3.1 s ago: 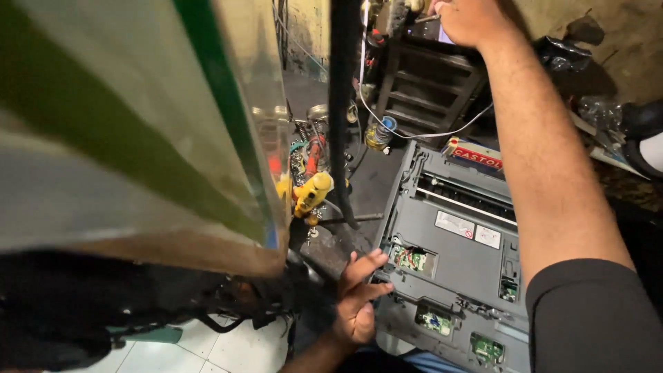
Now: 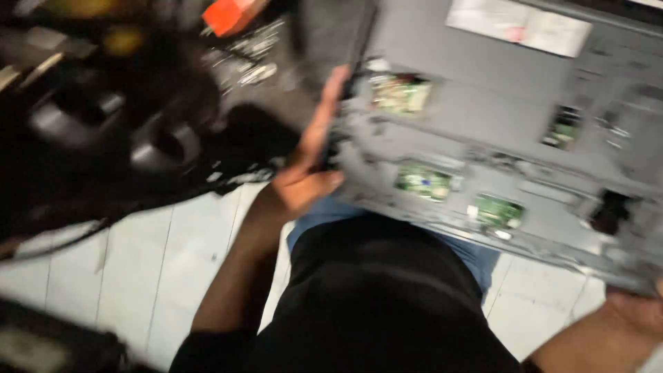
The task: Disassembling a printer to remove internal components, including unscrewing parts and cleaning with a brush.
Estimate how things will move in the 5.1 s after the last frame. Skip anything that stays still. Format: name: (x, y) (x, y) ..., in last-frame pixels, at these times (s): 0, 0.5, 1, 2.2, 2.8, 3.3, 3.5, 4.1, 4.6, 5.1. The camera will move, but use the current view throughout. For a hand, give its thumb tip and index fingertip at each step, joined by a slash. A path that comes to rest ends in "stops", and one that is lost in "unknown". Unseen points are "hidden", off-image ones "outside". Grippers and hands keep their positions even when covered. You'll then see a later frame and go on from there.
gray printer chassis: (523, 98) (568, 87) (525, 81) (449, 90) (419, 72) (454, 63) (457, 63) (485, 66) (487, 67) (497, 63)
left hand: (345, 173)/(340, 84) (343, 190)/(336, 82) (314, 28)/outside (233, 58)/(230, 36) (281, 44)/(289, 16) (307, 40)/(315, 9) (309, 38)/(319, 7) (331, 38)/(344, 2) (330, 34)/outside (331, 32)/outside

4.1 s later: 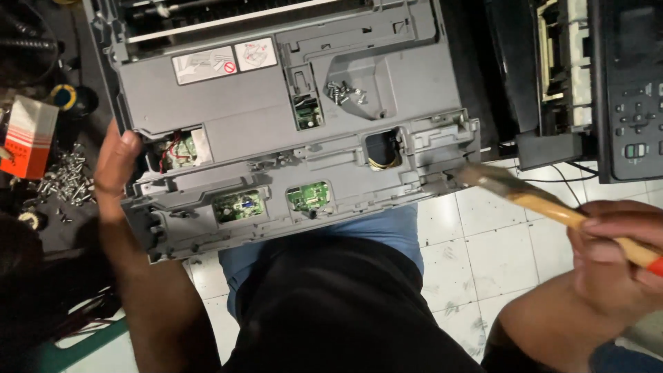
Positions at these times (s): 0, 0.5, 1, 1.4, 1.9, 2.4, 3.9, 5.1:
gray printer chassis: (280, 90) (290, 88) (296, 81) (295, 80) (297, 81) (296, 83) (266, 95) (242, 104)
wooden paintbrush with red-tipped handle: (559, 211) (553, 217) (524, 187) (533, 189) (532, 172) (491, 225) (491, 195) hidden
left hand: (130, 136)/(134, 102) (140, 130)/(142, 99) (145, 127)/(141, 95) (143, 125)/(138, 95) (147, 126)/(140, 93) (147, 125)/(147, 85) (154, 255)/(129, 174) (161, 253)/(80, 209)
right hand: (589, 234)/(591, 229) (558, 257)/(521, 234) (516, 193)/(508, 192) (594, 217)/(548, 187) (615, 232)/(550, 191) (564, 292)/(507, 235) (480, 171)/(472, 189) unknown

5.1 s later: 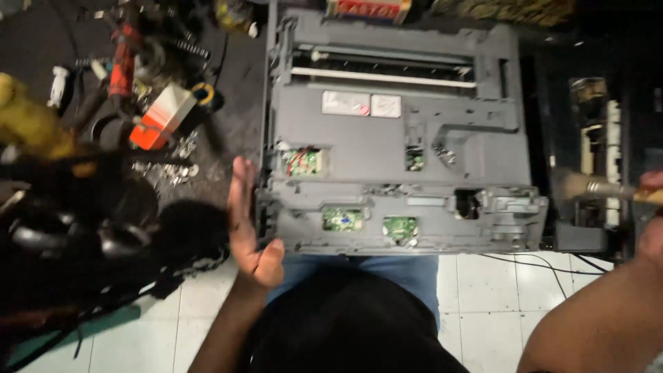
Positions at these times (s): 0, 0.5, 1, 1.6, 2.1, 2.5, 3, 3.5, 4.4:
gray printer chassis: (394, 137) (404, 135) stops
wooden paintbrush with red-tipped handle: hidden (646, 31) outside (626, 94) (566, 104) (642, 137) outside (618, 176) (606, 67)
left hand: (277, 238)/(237, 183) (280, 240)/(255, 181) (280, 242)/(269, 189) (282, 242)/(275, 192) (281, 238)/(271, 192) (286, 236)/(275, 191) (289, 237)/(274, 188) (314, 233)/(271, 181) (310, 232)/(281, 181)

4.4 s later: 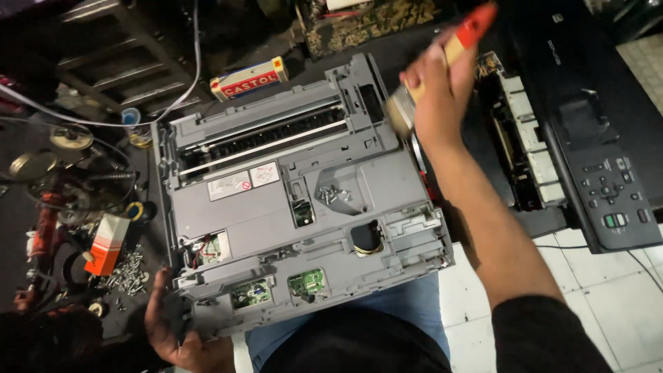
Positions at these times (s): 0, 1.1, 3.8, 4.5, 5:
gray printer chassis: (282, 197) (276, 200) (262, 205) (272, 208) (283, 203)
wooden paintbrush with red-tipped handle: (433, 75) (454, 102) hidden (442, 143) (428, 145)
left hand: (189, 334)/(158, 293) (179, 337)/(174, 292) (181, 345)/(125, 298) (177, 340)/(147, 297) (195, 332)/(155, 287)
right hand: (432, 53)/(434, 47) (464, 71)/(458, 75) unknown

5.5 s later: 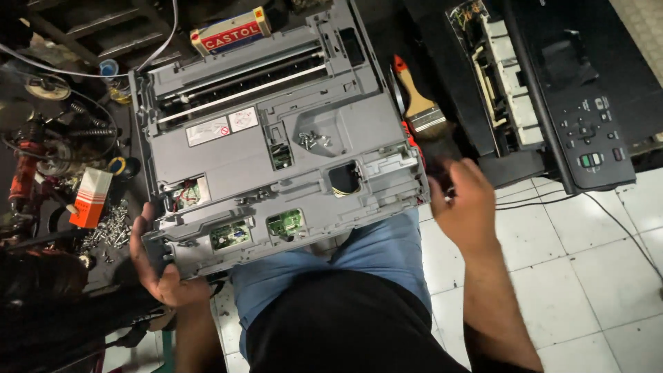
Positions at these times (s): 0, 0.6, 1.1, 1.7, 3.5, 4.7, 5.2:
gray printer chassis: (261, 143) (267, 137) (281, 132) (241, 143) (301, 141) (270, 148) (268, 144)
left hand: (165, 267)/(139, 222) (137, 272)/(123, 226) (131, 269)/(105, 224) (144, 270)/(111, 219) (161, 220)/(149, 177) (156, 231)/(149, 186) (151, 233)/(144, 182)
right hand: (432, 177)/(435, 159) (423, 185)/(421, 166) (443, 182)/(437, 155) (463, 162)/(463, 140) (440, 168)/(430, 175) (424, 172)/(415, 141) (420, 169)/(408, 142)

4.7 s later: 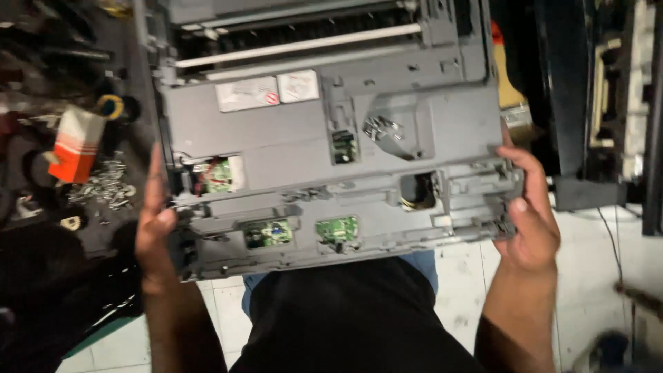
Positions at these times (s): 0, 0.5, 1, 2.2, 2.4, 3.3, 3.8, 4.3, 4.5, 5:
gray printer chassis: (316, 122) (314, 117) (312, 116) (317, 116) (318, 114) (319, 127) (330, 138) (334, 144) (340, 150) (340, 148)
left hand: (171, 215)/(158, 150) (164, 216)/(152, 146) (170, 213)/(155, 136) (179, 207)/(155, 143) (184, 222)/(157, 141) (197, 248)/(153, 195) (273, 260)/(285, 238) (298, 254)/(302, 248) (302, 246)/(302, 255) (307, 252)/(311, 269)
right hand: (518, 202)/(500, 149) (516, 199)/(493, 150) (517, 202)/(494, 145) (514, 201)/(499, 143) (513, 201)/(496, 144) (504, 234)/(524, 186) (408, 255)/(423, 235) (397, 228)/(390, 237) stops

